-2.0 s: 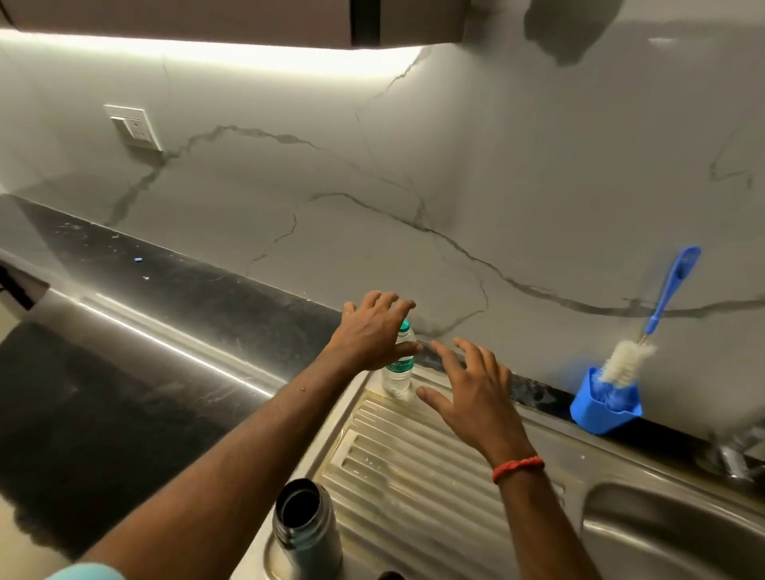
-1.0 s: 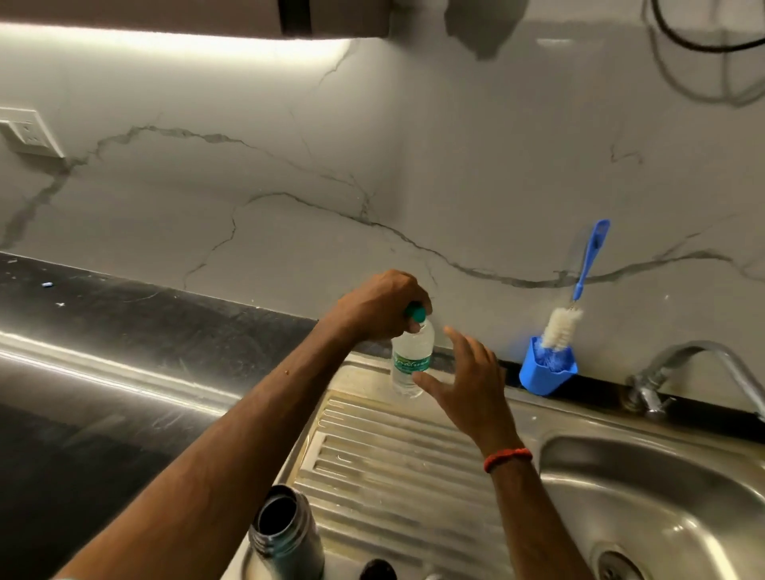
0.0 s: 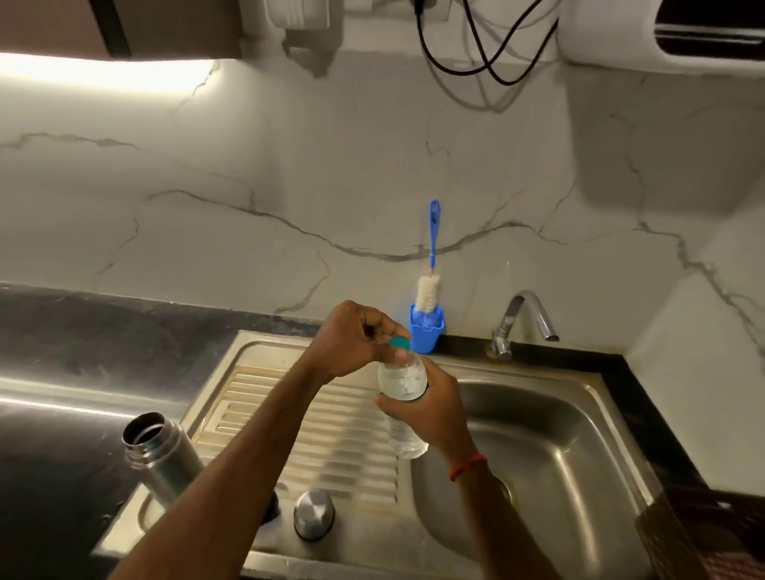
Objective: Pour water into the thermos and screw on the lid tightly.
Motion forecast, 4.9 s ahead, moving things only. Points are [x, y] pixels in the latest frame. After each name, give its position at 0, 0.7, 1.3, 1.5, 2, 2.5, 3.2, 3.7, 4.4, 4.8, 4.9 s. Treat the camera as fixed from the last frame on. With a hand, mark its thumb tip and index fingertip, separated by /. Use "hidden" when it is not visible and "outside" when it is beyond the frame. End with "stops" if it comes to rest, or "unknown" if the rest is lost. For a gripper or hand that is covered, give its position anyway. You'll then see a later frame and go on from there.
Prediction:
clear plastic water bottle: [404, 398] [452, 423] [473, 444] [471, 448] [476, 455] [462, 451] [349, 434] [281, 426] [298, 410] [403, 404] [440, 405]
teal bottle cap: [399, 343] [435, 365] [388, 434] [374, 460] [370, 526] stops
steel thermos body: [167, 463] [167, 463] [167, 463] [167, 463] [167, 463] [167, 463] [167, 463] [175, 473] [192, 427] [293, 387] [331, 385]
left hand: [406, 357]/[406, 338] [459, 363]/[421, 368] [402, 446]/[391, 427] [374, 474]/[382, 446] [365, 527]/[373, 507] [388, 479]/[382, 459] [262, 386]/[239, 354] [191, 464]/[143, 420] [209, 418]/[173, 392] [320, 387]/[284, 351] [357, 387]/[321, 346]
right hand: [376, 400]/[397, 372] [413, 420]/[433, 388] [433, 446]/[452, 414] [433, 452]/[452, 420] [441, 457]/[455, 425] [426, 455]/[442, 424] [312, 441]/[335, 400] [252, 428]/[282, 388] [276, 401]/[311, 374] [378, 398]/[421, 341] [407, 400]/[453, 347]

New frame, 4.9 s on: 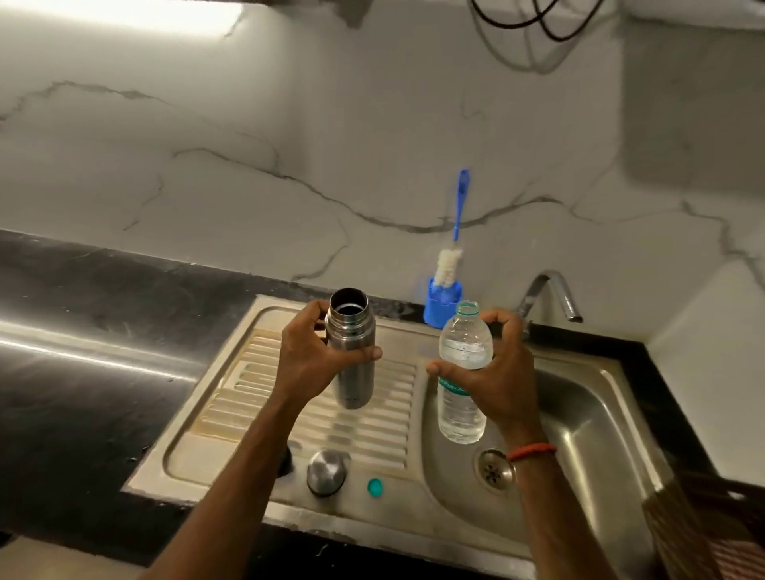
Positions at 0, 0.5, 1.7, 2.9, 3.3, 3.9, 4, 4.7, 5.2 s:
clear plastic water bottle: [464, 374] [577, 394] [631, 383] [649, 377] [655, 373] [662, 368] [663, 369] [675, 367] [677, 366]
steel thermos body: [351, 349] [455, 378] [485, 417] [475, 426] [474, 431] [473, 434] [472, 434] [470, 436] [469, 440]
left hand: [380, 352]/[344, 310] [515, 393]/[472, 342] [530, 427]/[506, 373] [510, 435]/[493, 392] [508, 438]/[490, 398] [504, 441]/[489, 403] [505, 442]/[488, 404] [500, 445]/[487, 404] [500, 451]/[488, 411]
right hand: [430, 367]/[478, 319] [545, 384]/[581, 343] [596, 394]/[600, 341] [613, 385]/[618, 332] [614, 383]/[620, 330] [624, 376]/[627, 323] [625, 376]/[627, 324] [633, 373]/[638, 322] [635, 371]/[638, 321]

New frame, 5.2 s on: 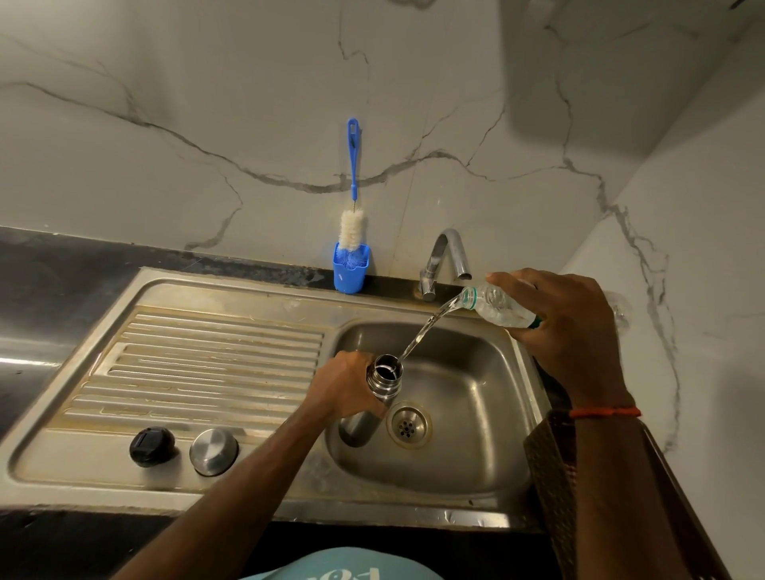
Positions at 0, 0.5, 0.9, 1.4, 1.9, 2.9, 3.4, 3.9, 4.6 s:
clear plastic water bottle: [532, 315] [530, 311] [531, 304] [529, 302] [530, 299] [532, 291] [535, 288] [538, 286] [543, 282]
steel thermos body: [372, 402] [370, 404] [368, 403] [367, 406] [365, 408] [362, 411] [360, 414] stops
left hand: [389, 410]/[381, 372] [385, 410]/[380, 369] [383, 410]/[377, 368] [381, 412]/[376, 373] [380, 413]/[372, 374] [377, 417]/[369, 382] [374, 418]/[368, 382] stops
right hand: [499, 322]/[500, 273] [497, 321]/[499, 272] [499, 318]/[498, 268] [497, 315]/[496, 267] [497, 314]/[494, 267] [501, 304]/[492, 264] [505, 300]/[490, 264] [509, 301]/[489, 265] [515, 296]/[490, 266]

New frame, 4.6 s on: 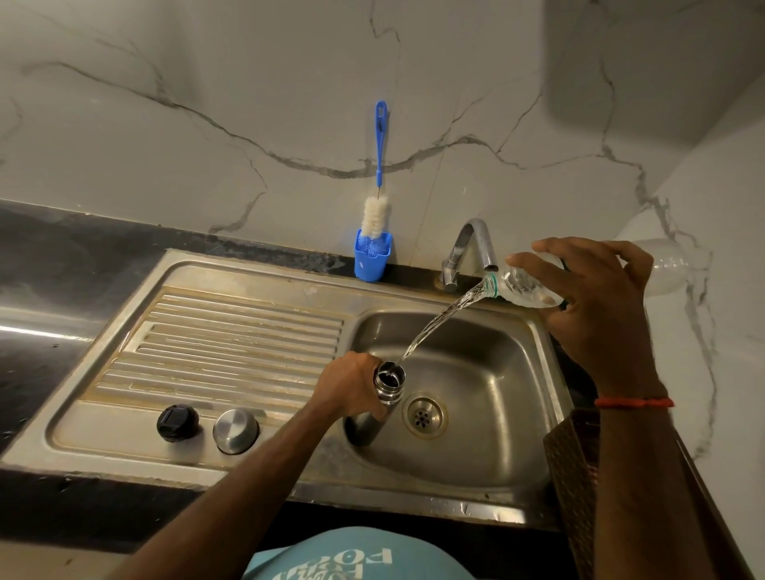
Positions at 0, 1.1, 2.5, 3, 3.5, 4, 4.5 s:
clear plastic water bottle: [578, 276] [559, 269] [453, 307] [451, 355] [424, 406] [335, 435] [313, 434]
steel thermos body: [377, 404] [380, 401] [375, 397] [368, 384] [334, 361] [292, 342] [278, 336]
left hand: [388, 411]/[383, 374] [391, 409]/[388, 374] [390, 400]/[381, 363] [380, 388]/[369, 356] [341, 358]/[320, 319] [304, 346]/[285, 307] [291, 340]/[278, 297]
right hand: [547, 290]/[523, 258] [527, 280]/[487, 264] [419, 339]/[400, 320] [422, 355]/[431, 287] [386, 401]/[397, 335] [316, 450]/[326, 378] [312, 473]/[329, 411]

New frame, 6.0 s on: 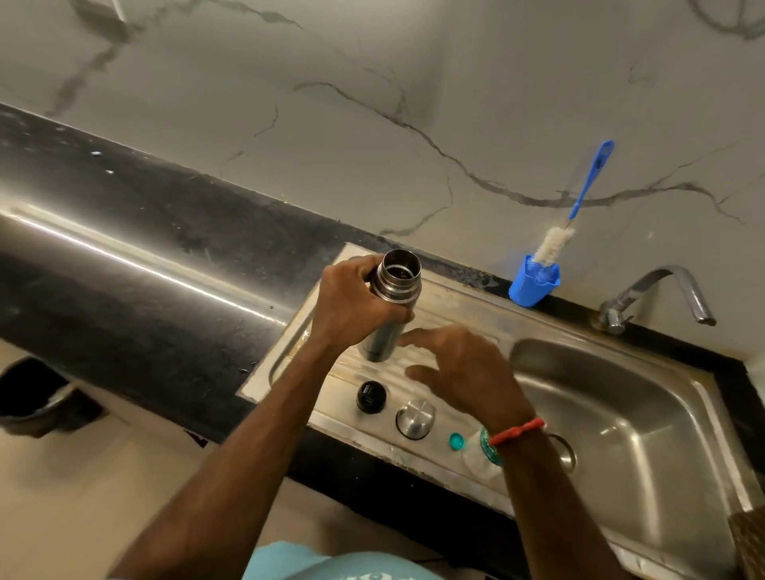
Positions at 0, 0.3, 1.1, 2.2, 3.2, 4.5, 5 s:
steel thermos body: [390, 306] [349, 313] [336, 348] [324, 370] stops
black thermos stopper: [372, 397] [368, 397] [397, 304] [335, 326] [331, 322] [330, 321] [331, 328]
left hand: [416, 307]/[397, 263] [374, 312]/[356, 272] [357, 348]/[348, 306] [352, 355]/[330, 311] [354, 351]/[324, 311] [350, 348]/[324, 323] [350, 355]/[325, 322]
right hand: [406, 370]/[398, 337] [360, 404]/[352, 369] [398, 327]/[377, 286] [337, 343]/[304, 316] [321, 346]/[310, 317] [305, 340]/[330, 307] [328, 345]/[302, 309]

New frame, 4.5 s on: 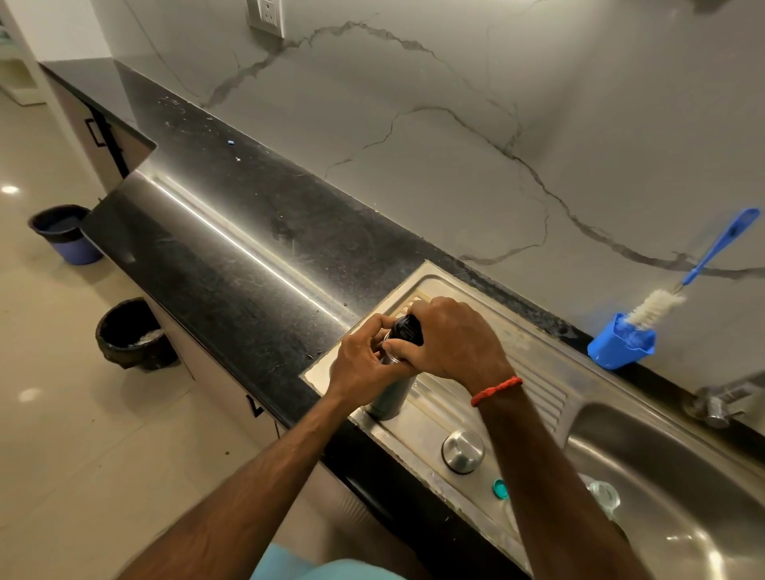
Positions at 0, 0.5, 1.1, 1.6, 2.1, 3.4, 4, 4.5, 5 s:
steel thermos cup lid: [463, 452] [463, 452] [463, 452] [463, 452] [458, 447] [404, 337] stops
right hand: [384, 342]/[411, 317] [403, 352]/[386, 312] [380, 339]/[400, 310] [427, 387]/[443, 362] [460, 462]/[452, 426] [400, 346]/[395, 314] [388, 341]/[396, 320] [384, 336]/[396, 314] [384, 336]/[391, 314]

